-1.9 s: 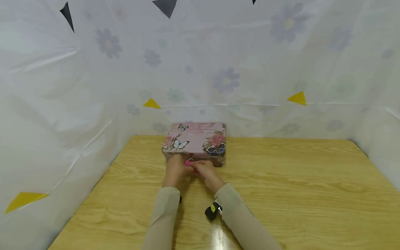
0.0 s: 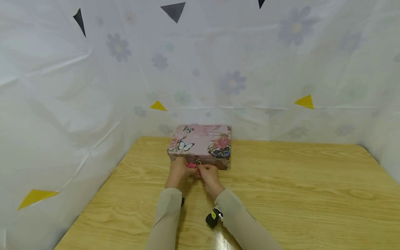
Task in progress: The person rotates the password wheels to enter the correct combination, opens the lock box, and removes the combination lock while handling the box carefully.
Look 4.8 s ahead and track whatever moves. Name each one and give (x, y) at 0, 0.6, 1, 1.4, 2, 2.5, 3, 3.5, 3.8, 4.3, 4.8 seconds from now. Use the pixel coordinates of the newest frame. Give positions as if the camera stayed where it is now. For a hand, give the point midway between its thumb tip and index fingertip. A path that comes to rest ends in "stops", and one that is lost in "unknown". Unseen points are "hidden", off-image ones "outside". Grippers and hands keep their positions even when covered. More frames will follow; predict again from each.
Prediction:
pink combination padlock: (193, 165) (194, 165) (197, 166) (200, 167) (204, 168) (207, 168) (209, 167) (211, 166) (215, 166) (231, 165) (241, 169)
left hand: (192, 170) (194, 170) (197, 171) (200, 172) (204, 173) (206, 173) (210, 172) (212, 171) (217, 172) (230, 168) (240, 169)
right hand: (199, 167) (201, 167) (205, 166) (208, 167) (212, 166) (214, 166) (216, 164) (218, 168) (221, 167) (236, 164) (246, 165)

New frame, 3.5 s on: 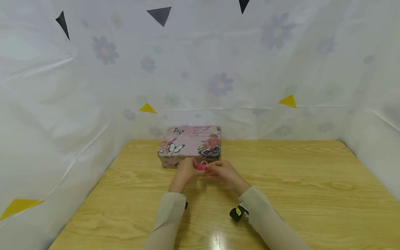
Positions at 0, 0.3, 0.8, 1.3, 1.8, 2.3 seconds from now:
pink combination padlock: (202, 167) (206, 166) (221, 165) (231, 168) (235, 171) (236, 171)
left hand: (202, 171) (207, 171) (220, 167) (230, 168) (234, 171) (235, 172)
right hand: (208, 167) (212, 167) (226, 163) (236, 164) (240, 168) (241, 169)

